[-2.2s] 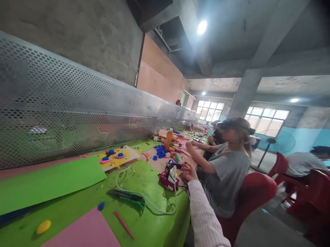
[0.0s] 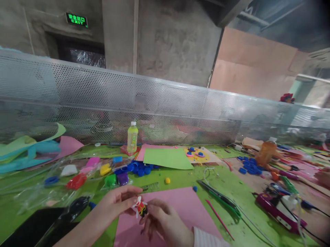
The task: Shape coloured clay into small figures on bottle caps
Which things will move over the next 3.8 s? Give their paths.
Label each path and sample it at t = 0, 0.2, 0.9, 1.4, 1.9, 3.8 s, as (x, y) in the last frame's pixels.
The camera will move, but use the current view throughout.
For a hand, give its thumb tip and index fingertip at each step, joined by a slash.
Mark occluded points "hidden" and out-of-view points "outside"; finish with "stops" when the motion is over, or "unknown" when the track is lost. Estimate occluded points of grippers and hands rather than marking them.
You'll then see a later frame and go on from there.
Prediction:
small red, white and black clay figure: (141, 207) (140, 209) (142, 210) (142, 213) (143, 214) (145, 162)
left hand: (140, 195)/(142, 191) (142, 198)/(144, 195) (141, 199)/(144, 198) (142, 201)/(145, 200) (143, 202)/(146, 201) (140, 196)/(142, 202)
right hand: (147, 205)/(142, 215) (140, 216)/(142, 223) (138, 220)/(142, 228) (138, 226)/(140, 232) (140, 222)/(137, 224) (145, 164)/(147, 167)

